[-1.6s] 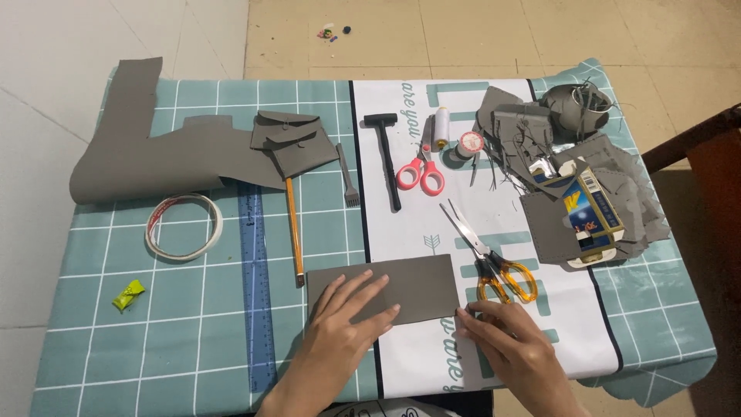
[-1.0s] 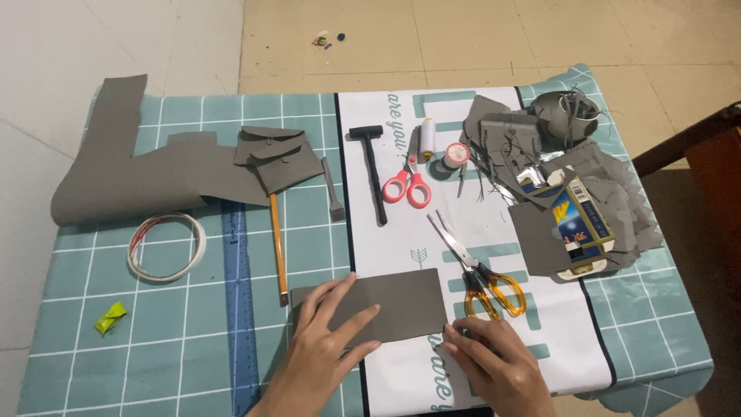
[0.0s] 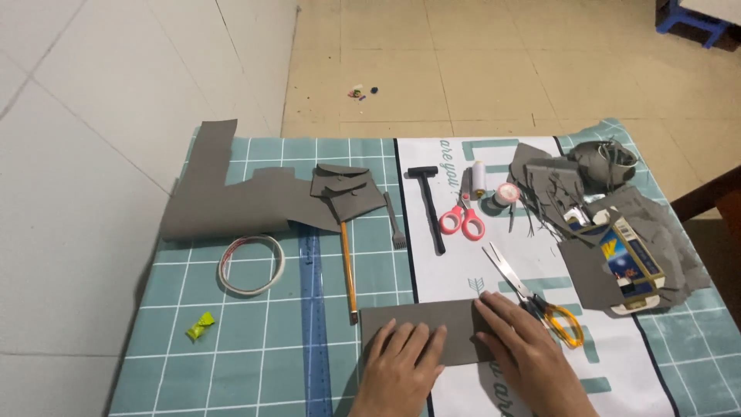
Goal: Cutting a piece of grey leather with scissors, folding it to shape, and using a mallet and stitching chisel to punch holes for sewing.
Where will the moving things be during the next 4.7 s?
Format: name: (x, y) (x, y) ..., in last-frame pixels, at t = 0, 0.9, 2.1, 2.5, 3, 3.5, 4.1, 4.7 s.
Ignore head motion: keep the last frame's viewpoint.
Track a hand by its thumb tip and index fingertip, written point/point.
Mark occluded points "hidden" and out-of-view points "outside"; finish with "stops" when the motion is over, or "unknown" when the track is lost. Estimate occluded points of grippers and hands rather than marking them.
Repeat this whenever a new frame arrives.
metal stitching chisel: (394, 221) (394, 221) (489, 283) (554, 337) (531, 348) (530, 349) (531, 349) (541, 342)
left hand: (439, 374)/(443, 331) outside/(440, 358) (444, 377)/(462, 356) (453, 385)/(480, 351) (459, 387)/(485, 355) (459, 387)/(488, 354) (455, 376)/(487, 354) (421, 363)/(487, 356)
right hand: (484, 339)/(477, 299) (487, 336)/(480, 307) (489, 285)/(490, 285) (555, 345)/(546, 342) (530, 354)/(536, 344) (531, 353)/(538, 345) (532, 352)/(538, 346) (535, 349)/(545, 339)

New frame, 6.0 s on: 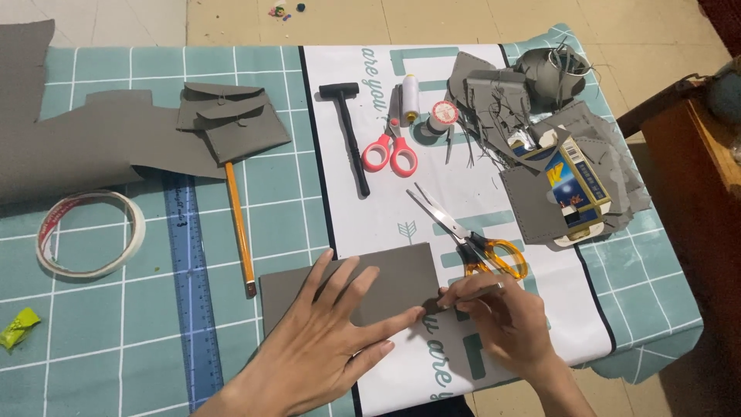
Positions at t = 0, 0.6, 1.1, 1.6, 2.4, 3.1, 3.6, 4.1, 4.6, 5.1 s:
left hand: (389, 347)/(422, 307) (389, 346)/(423, 307) (390, 347)/(422, 308) (390, 346)/(424, 307) (389, 349)/(422, 309) (458, 320)/(465, 290) (413, 326)/(427, 304) (407, 323)/(424, 310) (398, 318)/(421, 309) (401, 316)/(424, 307)
right hand: (469, 299)/(464, 296) (468, 300)/(465, 300) (467, 300)/(462, 301) (462, 304)/(455, 303) (464, 303)/(447, 307) (468, 302)/(458, 299) (465, 296)/(454, 299) (476, 295)/(471, 293) (469, 301)/(463, 299) (467, 300)/(454, 304)

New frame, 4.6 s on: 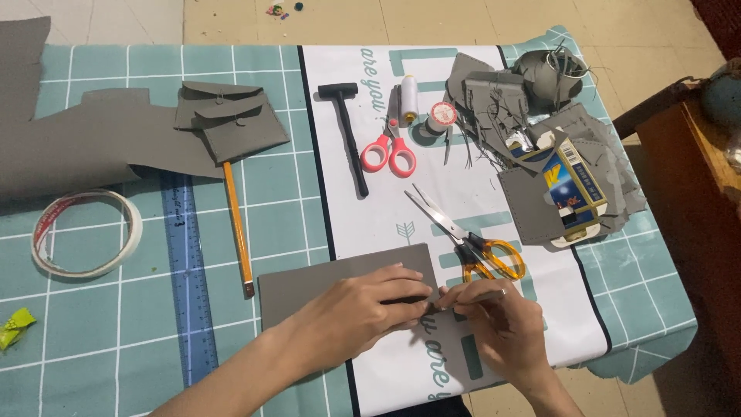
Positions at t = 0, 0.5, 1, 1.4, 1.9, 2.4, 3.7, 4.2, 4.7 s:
metal stitching chisel: (467, 299) (464, 305) (464, 304) (460, 309) (469, 309) (469, 301) (456, 323) (464, 320) (463, 321)
small black mallet: (348, 136) (348, 136) (348, 136) (348, 136) (348, 136) (348, 136) (583, 199) (630, 359) (619, 349)
left hand: (398, 319)/(421, 311) (401, 317)/(425, 308) (398, 317)/(425, 307) (400, 318)/(425, 307) (458, 333)/(466, 288) (474, 319)/(481, 289) (462, 330)/(472, 305) (465, 331)/(480, 306) (466, 334)/(477, 311)
right hand: (469, 302)/(463, 301) (467, 301)/(454, 306) (455, 299)/(453, 305) (462, 303)/(446, 308) (455, 304)/(453, 306) (462, 323)/(463, 315) (609, 265)/(592, 235) (672, 396)/(647, 352) (664, 382)/(635, 336)

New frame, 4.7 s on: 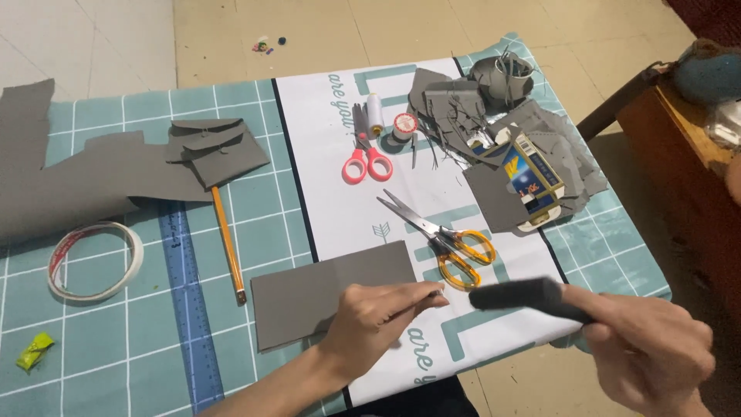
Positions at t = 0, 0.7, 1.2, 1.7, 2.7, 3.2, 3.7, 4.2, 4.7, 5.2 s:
small black mallet: (550, 299) (497, 293) (528, 295) (535, 307) (569, 282) (528, 306) (505, 293) (545, 268) (517, 239) (505, 295)
left hand: (431, 308)/(437, 286) (439, 312)/(436, 297) (438, 316)/(441, 294) (440, 317)/(441, 296) (442, 319)/(444, 297) (443, 319)/(442, 298) (434, 311)/(446, 295) (441, 317)/(442, 298) (440, 320)/(445, 298) (438, 313)/(447, 297)
right hand: (594, 325)/(573, 291) (542, 311)/(517, 277) (571, 310)/(538, 291) (577, 311)/(546, 307) (600, 266)/(590, 319) (573, 273)/(553, 303) (563, 253)/(576, 306) (588, 238)/(558, 287) (547, 253)/(517, 271) (549, 293)/(531, 291)

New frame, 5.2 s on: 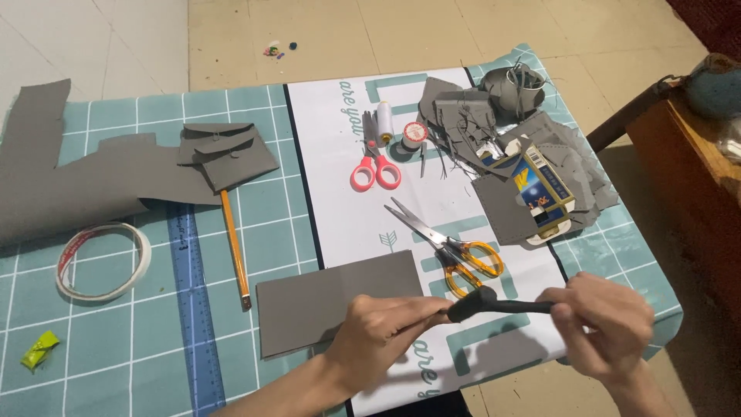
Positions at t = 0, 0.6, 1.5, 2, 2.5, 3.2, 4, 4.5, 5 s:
small black mallet: (512, 307) (511, 308) (463, 235) stops
left hand: (443, 323)/(453, 306) (445, 328)/(450, 306) (446, 324)/(447, 303) (437, 318)/(438, 313) (392, 339)/(405, 306) (390, 351)/(400, 314) stops
right hand: (558, 307)/(539, 303) (565, 316)/(546, 300) (489, 256)/(491, 241) (437, 311)/(438, 307) (437, 300)/(441, 312) (440, 305)/(424, 310) (438, 307)/(422, 313) (444, 304)/(424, 307) (444, 310)/(421, 314)

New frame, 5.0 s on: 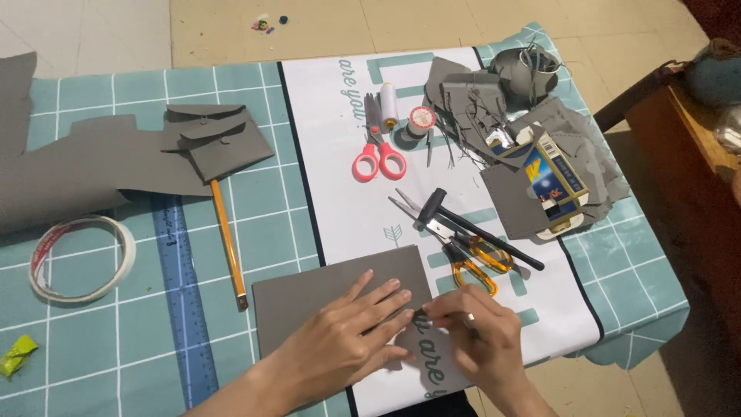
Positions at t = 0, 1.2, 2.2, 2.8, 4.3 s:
metal stitching chisel: (448, 315) (531, 278) (579, 311) (596, 305) (601, 308)
left hand: (405, 357)/(411, 313) (407, 361)/(411, 313) (399, 335)/(411, 308) (391, 324)/(401, 315) (395, 332)/(407, 303)
right hand: (457, 312)/(433, 316) (544, 280)/(536, 276) (598, 304)/(582, 302) (618, 295)/(605, 292) (625, 307)/(612, 297)

